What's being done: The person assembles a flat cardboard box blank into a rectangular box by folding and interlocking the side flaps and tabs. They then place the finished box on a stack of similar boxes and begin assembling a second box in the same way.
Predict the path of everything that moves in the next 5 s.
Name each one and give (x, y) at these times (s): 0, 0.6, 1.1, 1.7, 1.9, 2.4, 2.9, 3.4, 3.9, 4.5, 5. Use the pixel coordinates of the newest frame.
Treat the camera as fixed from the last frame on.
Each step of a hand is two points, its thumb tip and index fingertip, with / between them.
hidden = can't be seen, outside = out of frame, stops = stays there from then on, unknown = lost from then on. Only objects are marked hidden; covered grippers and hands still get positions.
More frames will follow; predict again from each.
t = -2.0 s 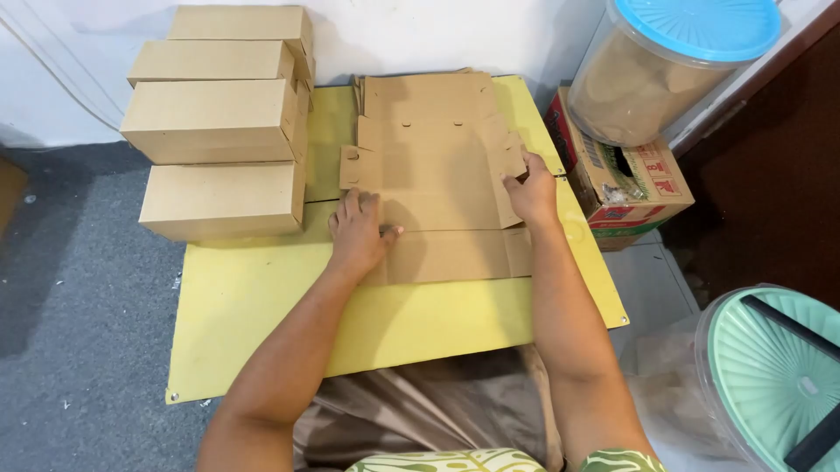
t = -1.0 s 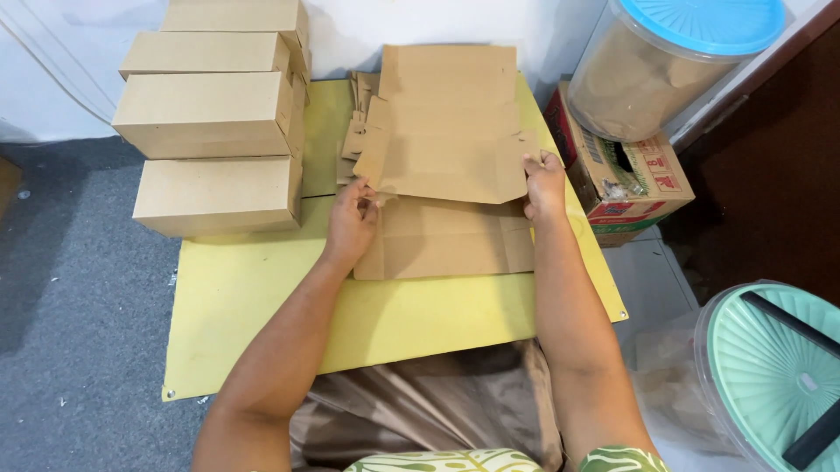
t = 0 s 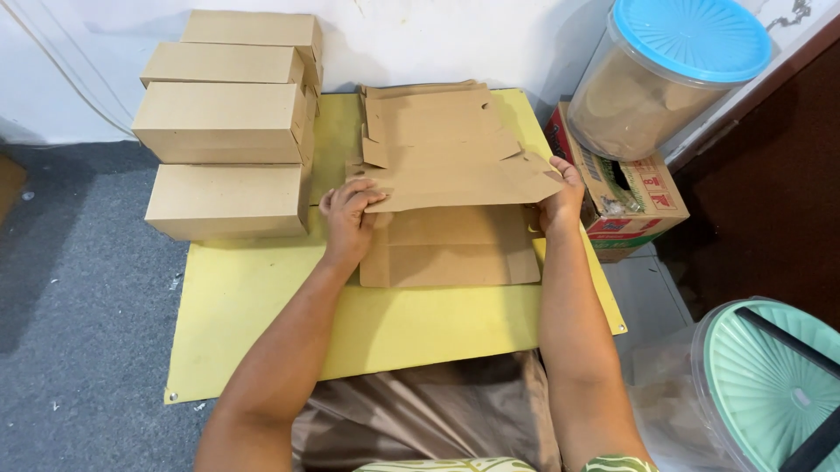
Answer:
left hand: (377, 205)/(383, 200) (386, 208)/(370, 216) (387, 213)/(377, 212) (380, 207)/(366, 190) (380, 207)/(365, 189) (378, 201)/(360, 178) (389, 234)/(388, 196) (381, 203)/(360, 182) (387, 204)/(362, 177) (378, 215)/(377, 213) (389, 203)/(394, 209)
right hand: (544, 175)/(552, 161) (524, 169)/(528, 160) (525, 167)/(515, 168) (525, 173)/(527, 171) (525, 170)/(528, 170) (550, 160)/(555, 151) (525, 171)/(533, 161) (541, 157)/(547, 145) (489, 171)/(513, 154) (538, 162)/(539, 155) (553, 162)/(565, 147)

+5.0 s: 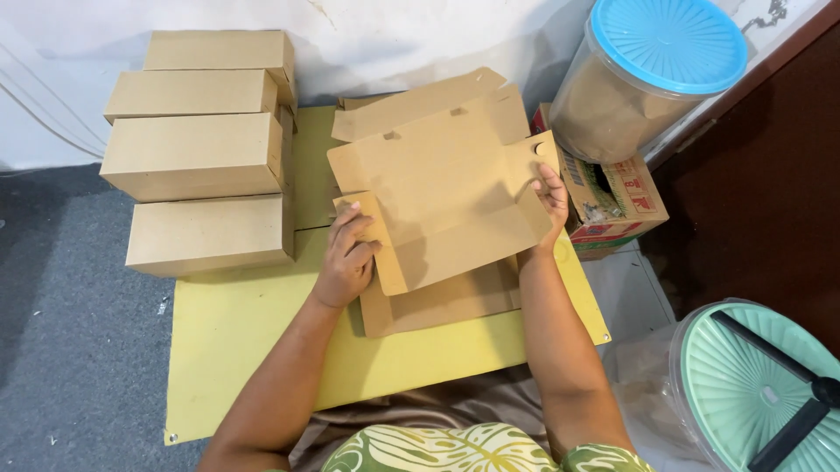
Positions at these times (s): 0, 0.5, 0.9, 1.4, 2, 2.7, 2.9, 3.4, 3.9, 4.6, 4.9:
flat brown cardboard box blank: (442, 181) (429, 173) (423, 169) (420, 173) (420, 178) (412, 182) (414, 183) (411, 181) (413, 187) (419, 191) (419, 182)
left hand: (374, 239)/(379, 245) (374, 245)/(379, 238) (375, 235)/(356, 238) (381, 245)/(377, 237) (408, 258)/(393, 261) (405, 259)/(409, 237) (402, 259)/(412, 248) (397, 252)/(407, 237) (391, 253)/(405, 240) (390, 263)/(410, 255) (379, 252)/(400, 247)
right hand: (535, 184)/(545, 168) (527, 178)/(527, 171) (510, 185)/(507, 177) (482, 192)/(478, 191) (532, 190)/(502, 214) (511, 192)/(489, 214) (516, 191)/(497, 220) (507, 190)/(483, 213) (505, 191)/(491, 221) (511, 186)/(516, 184) (510, 194)/(520, 165)

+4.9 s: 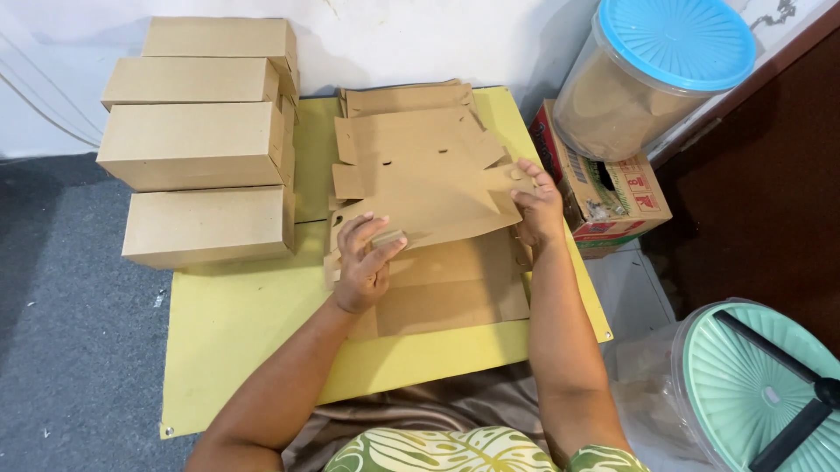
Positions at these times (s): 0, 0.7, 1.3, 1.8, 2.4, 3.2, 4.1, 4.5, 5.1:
flat brown cardboard box blank: (423, 177) (453, 136) (409, 154) (407, 153) (409, 154) (407, 154) (400, 166) (402, 166) (396, 173)
left hand: (381, 246)/(404, 242) (388, 233)/(378, 209) (381, 239)/(375, 218) (392, 244)/(385, 212) (399, 249)/(395, 223) (394, 253)/(392, 224) (418, 258)/(410, 228) (422, 259)/(412, 230) (403, 255)/(392, 238)
right hand: (513, 190)/(524, 162) (499, 191)/(515, 171) (412, 232)/(415, 210) (401, 252)/(403, 213) (392, 250)/(402, 217) (392, 252)/(403, 221) (420, 251)/(422, 224) (418, 243)/(416, 226) (472, 250)/(470, 218)

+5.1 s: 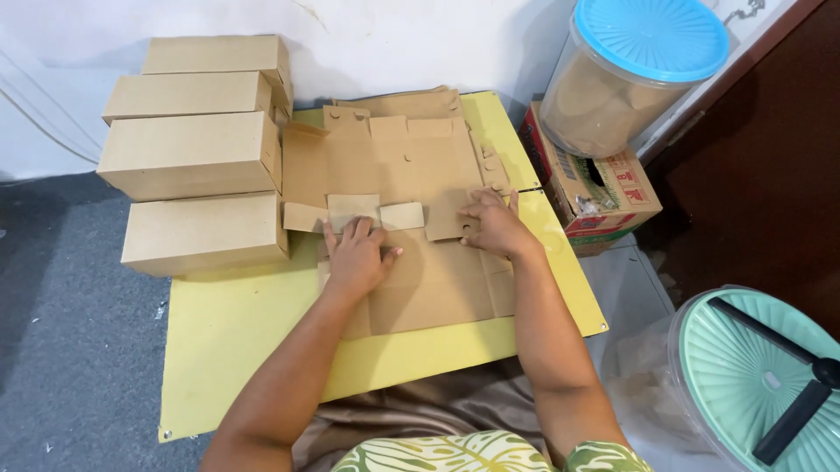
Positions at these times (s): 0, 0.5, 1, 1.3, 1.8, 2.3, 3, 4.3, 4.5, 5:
flat brown cardboard box blank: (387, 173) (378, 172) (379, 174) (381, 174) (382, 175) (387, 171) (396, 154) stops
left hand: (397, 252)/(386, 236) (422, 263)/(415, 223) (433, 260)/(422, 225) (431, 259)/(423, 225) (429, 260)/(422, 226) (428, 263)/(420, 229) (405, 235)/(405, 207) (400, 228)/(406, 219) (401, 226)/(403, 206) (397, 222)/(398, 224)
right hand: (464, 245)/(461, 214) (453, 211)/(466, 198) (446, 220)/(461, 194) (450, 214)/(472, 186) (479, 189)/(485, 178) (492, 194)/(483, 180) (442, 217)/(434, 211) (421, 236)/(430, 218) (425, 234)/(428, 223) (427, 220)/(429, 218)

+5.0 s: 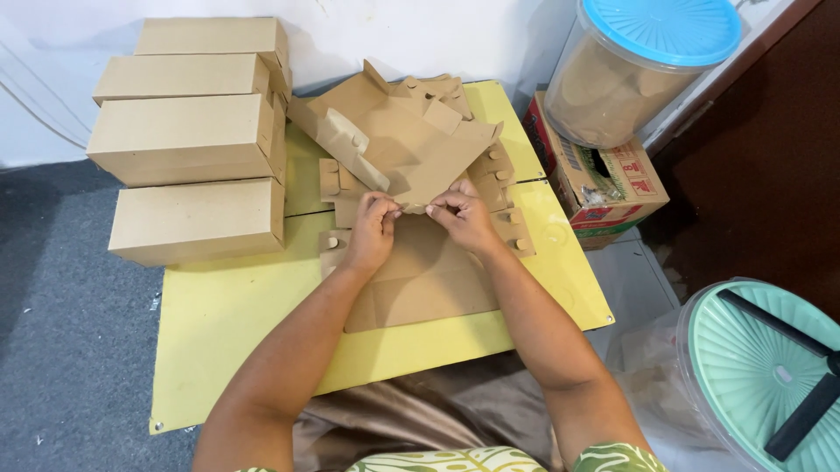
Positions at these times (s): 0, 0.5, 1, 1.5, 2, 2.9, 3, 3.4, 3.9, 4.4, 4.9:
left hand: (398, 212)/(399, 214) (400, 214)/(403, 214) (400, 210)/(390, 209) (400, 216)/(377, 206) (400, 217)/(376, 208) (402, 218)/(379, 212) (402, 217)/(379, 212) (404, 216)/(379, 212) (404, 215)/(378, 212) (404, 214)/(379, 211) (396, 210)/(389, 210)
right hand: (429, 210)/(431, 208) (434, 199)/(436, 201) (416, 213)/(417, 214) (417, 218)/(416, 216) (418, 218)/(418, 215) (416, 220)/(413, 213) (415, 219)/(411, 214) stops

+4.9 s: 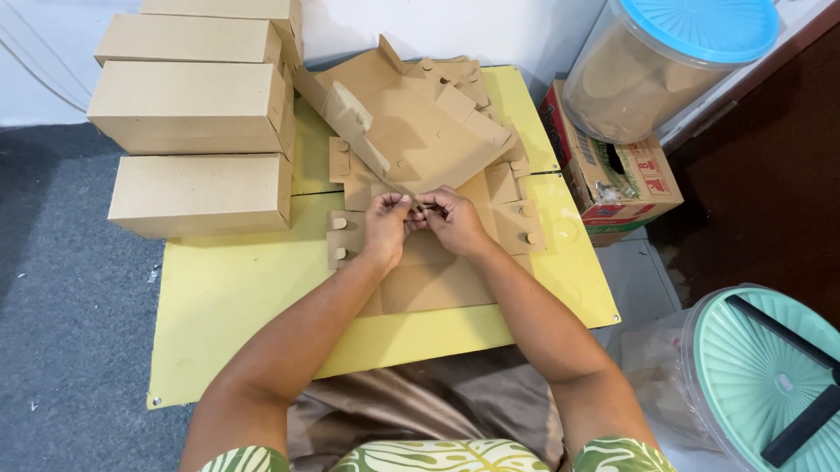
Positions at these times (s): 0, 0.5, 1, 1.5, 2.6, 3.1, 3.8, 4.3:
flat brown cardboard box blank: (404, 125) (405, 125) (407, 132) (429, 142) (396, 139) (397, 137) (402, 133) (405, 133)
left hand: (407, 197)/(400, 197) (409, 193)/(405, 200) (389, 196)/(376, 184) (397, 208)/(390, 190) (438, 227)/(430, 225) (436, 219)/(429, 218) (430, 207)/(417, 205) (424, 207)/(426, 196)
right hand: (428, 211)/(418, 199) (428, 215)/(417, 202) (489, 177)/(496, 159) (543, 146)/(529, 155) (436, 217)/(436, 212) (438, 207)/(440, 212) (429, 208)/(435, 209) (437, 204)/(443, 204)

